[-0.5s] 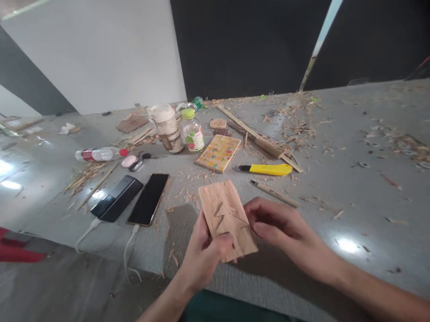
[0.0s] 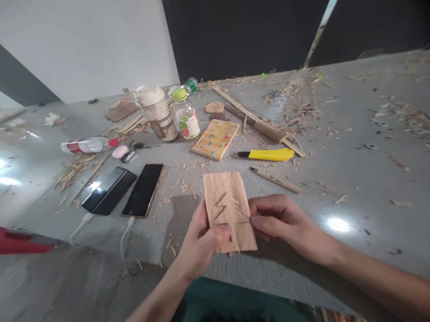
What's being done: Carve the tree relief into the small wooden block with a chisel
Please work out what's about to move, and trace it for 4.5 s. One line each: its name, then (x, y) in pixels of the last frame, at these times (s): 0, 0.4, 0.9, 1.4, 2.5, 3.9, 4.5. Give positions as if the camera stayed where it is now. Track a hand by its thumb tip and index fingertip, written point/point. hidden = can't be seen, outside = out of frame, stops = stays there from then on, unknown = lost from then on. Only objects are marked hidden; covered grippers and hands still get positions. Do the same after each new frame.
small wooden block with tree relief: (229, 212) (230, 213) (229, 212) (227, 210) (235, 224) (232, 189) (233, 191)
small wooden-handled chisel: (275, 181) (275, 181) (275, 181) (275, 181) (275, 181) hidden (262, 184)
left hand: (230, 226)/(228, 202) (232, 228)/(231, 202) (231, 225)/(231, 201) (223, 212)/(225, 200) (223, 200)/(225, 193) (250, 184)/(242, 181) (251, 187)/(243, 183)
right hand: (245, 216)/(258, 238) (242, 219)/(261, 239) (244, 214)/(262, 237) (241, 212)/(258, 237) (246, 214)/(265, 229) unknown

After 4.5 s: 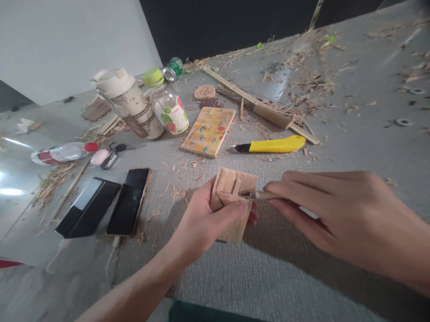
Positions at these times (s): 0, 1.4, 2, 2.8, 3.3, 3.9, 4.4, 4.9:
small wooden block with tree relief: (232, 204) (235, 210) (235, 214) stops
small wooden-handled chisel: (271, 196) (278, 200) (282, 199) (279, 200) (277, 200) stops
left hand: (256, 200)/(245, 192) (257, 203)/(251, 192) (255, 208)/(252, 201) (252, 208)/(250, 200) (250, 208)/(250, 203) stops
right hand: (276, 199)/(269, 202) (279, 201)/(276, 205) (283, 202)/(281, 210) (282, 202)/(277, 207) stops

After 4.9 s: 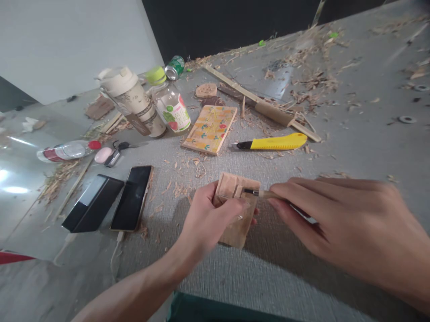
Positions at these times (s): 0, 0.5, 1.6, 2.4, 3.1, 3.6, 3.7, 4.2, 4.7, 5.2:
left hand: (250, 203)/(249, 200) (252, 206)/(246, 203) (254, 204)/(248, 198) (251, 197)/(244, 193) (252, 196)/(245, 192) (251, 196)/(244, 194) (252, 196)/(243, 193) (251, 201)/(247, 198) (245, 201)/(244, 205) (244, 200)/(245, 204)
right hand: (279, 197)/(276, 204) (279, 201)/(279, 212) (284, 201)/(280, 207) (283, 200)/(277, 204) (284, 200)/(276, 205) (280, 201)/(272, 203) (280, 201)/(272, 202) (280, 203)/(272, 208) (278, 204)/(273, 213) (278, 202)/(271, 210)

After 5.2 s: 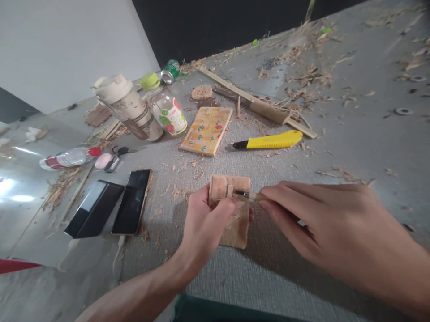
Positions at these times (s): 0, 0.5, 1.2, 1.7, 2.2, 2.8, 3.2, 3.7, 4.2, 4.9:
small wooden-handled chisel: (265, 198) (266, 199) (267, 203) (269, 204) (265, 201) (264, 199) (266, 197) (266, 196) (267, 194) (273, 186)
left hand: (239, 200)/(241, 204) (243, 201)/(244, 205) (242, 206)/(242, 209) (245, 206)/(242, 210) (242, 203)/(242, 207) (242, 203)/(240, 206) (241, 202)/(242, 202) (241, 204)/(242, 205) (243, 204)/(244, 203) (248, 206)/(242, 204)
right hand: (272, 201)/(266, 208) (273, 202)/(270, 213) (274, 206)/(280, 230) (274, 208)/(281, 229) (270, 203)/(277, 222) (270, 202)/(270, 215) (270, 200)/(269, 209) (271, 199)/(269, 207) (270, 198)/(272, 210) (265, 186)/(267, 193)

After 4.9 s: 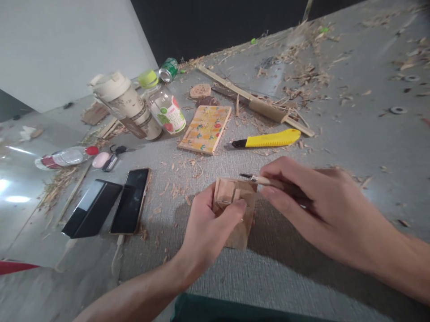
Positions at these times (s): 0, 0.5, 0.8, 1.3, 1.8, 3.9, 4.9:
small wooden block with tree relief: (234, 211) (238, 215) (240, 222) (240, 229) (240, 228) (233, 214) (229, 214)
small wooden-handled chisel: (272, 183) (284, 195) (273, 206) (276, 219) (275, 224) (268, 202) (264, 201)
left hand: (247, 203)/(241, 202) (251, 207)/(244, 207) (252, 220)/(245, 217) (264, 227)/(249, 225) (255, 223)/(250, 226) (238, 206)/(240, 198) (233, 208)/(229, 204)
right hand: (264, 184)/(266, 191) (268, 192)/(260, 197) (273, 201)/(268, 213) (279, 213)/(274, 225) (284, 211)/(274, 226) (277, 205)/(273, 212) (271, 203)/(262, 204)

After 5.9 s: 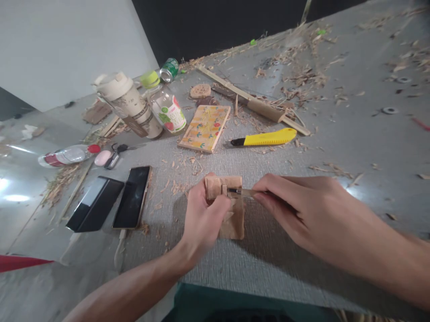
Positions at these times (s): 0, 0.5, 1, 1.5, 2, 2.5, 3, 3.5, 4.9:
left hand: (228, 201)/(214, 203) (230, 204)/(230, 203) (232, 195)/(225, 198) (231, 198)/(219, 199) (232, 199)/(223, 199) (227, 203)/(219, 201) (231, 197)/(220, 198) stops

